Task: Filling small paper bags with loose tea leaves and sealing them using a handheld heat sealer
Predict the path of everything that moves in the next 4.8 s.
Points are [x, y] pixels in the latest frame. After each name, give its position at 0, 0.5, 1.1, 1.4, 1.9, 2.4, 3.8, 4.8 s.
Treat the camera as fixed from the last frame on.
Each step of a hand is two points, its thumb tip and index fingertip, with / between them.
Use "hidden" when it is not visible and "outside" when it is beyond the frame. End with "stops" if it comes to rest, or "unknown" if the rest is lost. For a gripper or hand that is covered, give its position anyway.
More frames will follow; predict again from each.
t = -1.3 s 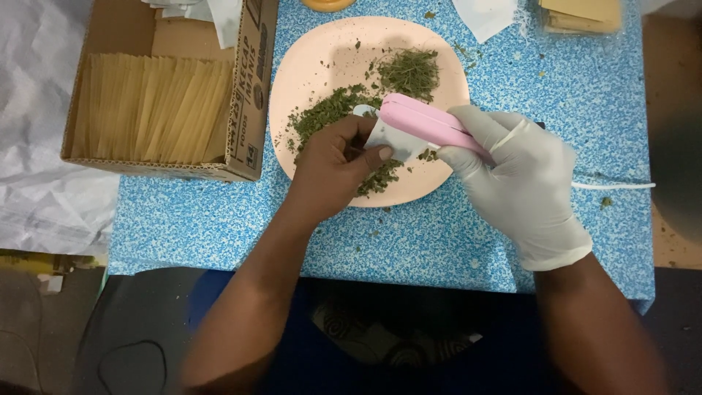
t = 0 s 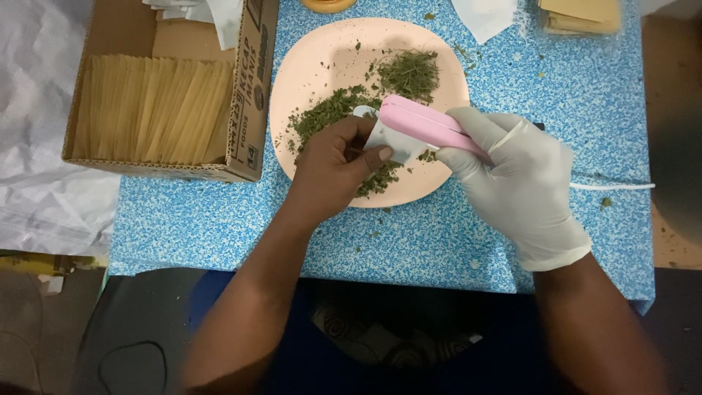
pink handheld heat sealer: [438, 127] [437, 128] [436, 129] [436, 129] [436, 130] [436, 129] [498, 89] [586, 116]
left hand: [388, 153]/[388, 134] [388, 153]/[388, 135] [387, 150]/[387, 131] [387, 151]/[389, 134] [388, 150]/[389, 134] [387, 150]/[387, 133] [382, 143]/[377, 148] [380, 150]/[370, 155]
right hand: [448, 143]/[449, 117] [447, 141]/[447, 123] [443, 142]/[445, 121] [439, 141]/[442, 123] [441, 141]/[440, 123] [439, 143]/[443, 123] [507, 110]/[510, 121] [492, 128]/[493, 90]

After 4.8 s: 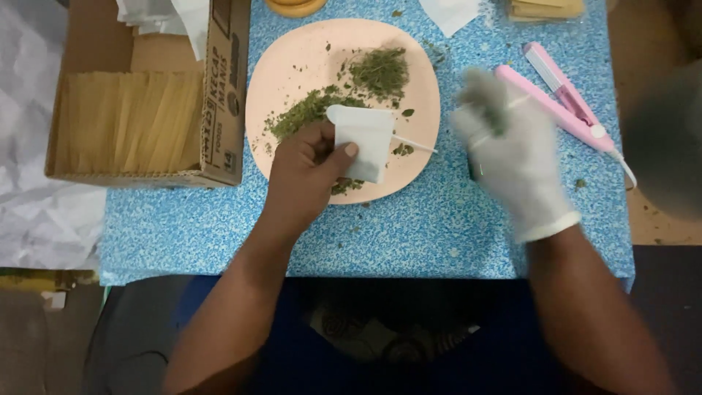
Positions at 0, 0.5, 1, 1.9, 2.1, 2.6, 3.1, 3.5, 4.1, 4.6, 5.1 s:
filled white tea bag: [363, 143] [352, 152] [336, 166] [347, 173] stops
brown paper pouch: [545, 4] [545, 4] [545, 4] outside [516, 3] outside [371, 102] [375, 114] [373, 126] [372, 123] [364, 138]
left hand: [352, 146]/[342, 152] [337, 148]/[340, 143] [321, 146]/[326, 135] [350, 104]/[343, 86] [350, 103]/[341, 86] [342, 94]/[336, 76] [343, 108]/[321, 62] [342, 116]/[325, 74] [345, 119]/[330, 89] [402, 163]/[364, 71] [390, 171]/[368, 87]
right hand: [458, 118]/[457, 81] [367, 147]/[367, 104] [376, 145]/[367, 104] [538, 19]/[537, 8] [535, 25]/[534, 17] outside [421, 115]/[422, 91] [424, 116]/[431, 90] [411, 130]/[426, 109] [408, 131]/[413, 111] [415, 132]/[402, 119]

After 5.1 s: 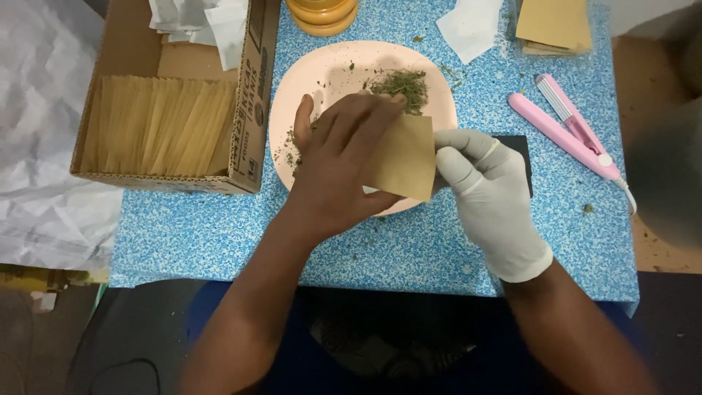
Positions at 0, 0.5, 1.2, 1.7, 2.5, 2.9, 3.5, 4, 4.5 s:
brown paper pouch: [393, 156] [396, 164] [402, 147] [413, 123] [448, 117] [427, 118] [398, 167] [399, 176] [391, 189]
left hand: [410, 188]/[398, 109] [401, 201]/[406, 112] [427, 205]/[408, 112] [416, 168]/[404, 124] [405, 175]/[409, 135] [402, 168]/[408, 136] [395, 164]/[399, 147] [392, 170]/[398, 147] [392, 173]/[393, 165]
right hand: [441, 153]/[426, 140] [436, 167]/[421, 154] [438, 159]/[451, 109] [424, 169]/[434, 129] [412, 176]/[425, 123] [425, 164]/[419, 136] [427, 164]/[424, 179] [432, 178]/[437, 190] [429, 186]/[427, 181]

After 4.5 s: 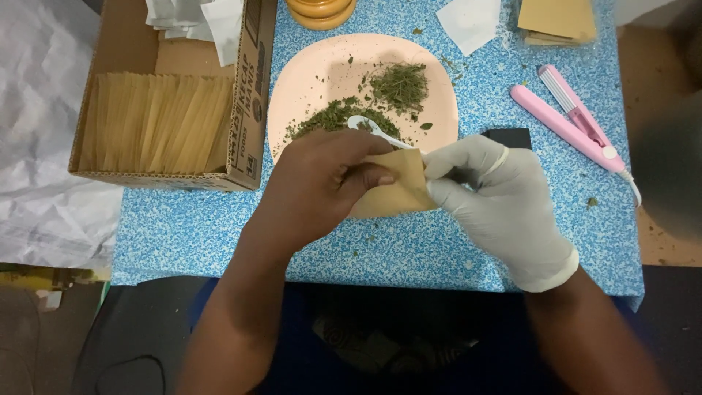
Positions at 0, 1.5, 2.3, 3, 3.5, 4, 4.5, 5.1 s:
brown paper pouch: [391, 187] [404, 160] [407, 154] [407, 163] [391, 185] [382, 172] [400, 194] [402, 194]
left hand: [390, 170]/[391, 162] [395, 147]/[391, 145] [386, 147]/[375, 150] [349, 169]/[391, 127] [388, 210]/[405, 131] [390, 207]/[395, 128] [395, 222]/[415, 154] [362, 214]/[405, 148]
right hand: [429, 182]/[427, 178] [417, 178]/[416, 158] [420, 175]/[421, 166] [448, 157]/[436, 110] [447, 173]/[403, 131] [418, 167]/[414, 182] [438, 186]/[411, 204] [456, 189]/[463, 206]

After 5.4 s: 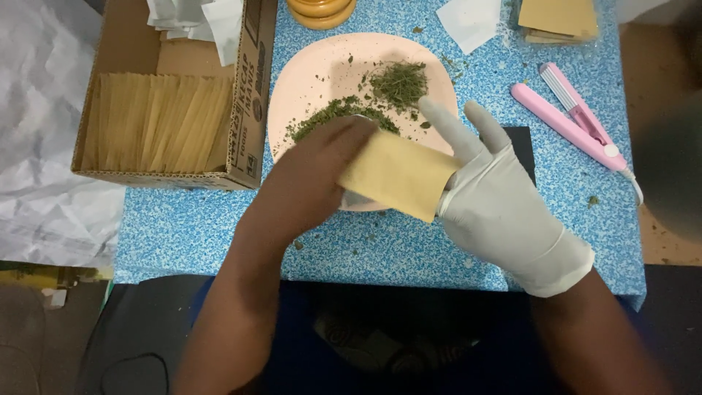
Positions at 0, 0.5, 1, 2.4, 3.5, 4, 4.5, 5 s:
filled white tea bag: [356, 200] [356, 200] [356, 200] [356, 200] [356, 200] [348, 189] [346, 183] [446, 121]
brown paper pouch: [398, 174] [398, 165] [396, 169] [384, 208] [329, 127] [315, 124] [329, 129] [373, 140]
left hand: [333, 173]/[373, 126] [344, 135]/[349, 118] [330, 121]/[331, 101] [381, 254]/[395, 162] [349, 160]/[322, 93] [341, 158]/[310, 83] [348, 162]/[323, 87] [379, 175]/[363, 106]
right hand: [477, 185]/[482, 210] [449, 185]/[411, 158] [457, 175]/[409, 168] [432, 190]/[441, 203] [387, 171]/[374, 145] [366, 158]/[362, 151] [375, 165]/[374, 157] [483, 111]/[474, 112]

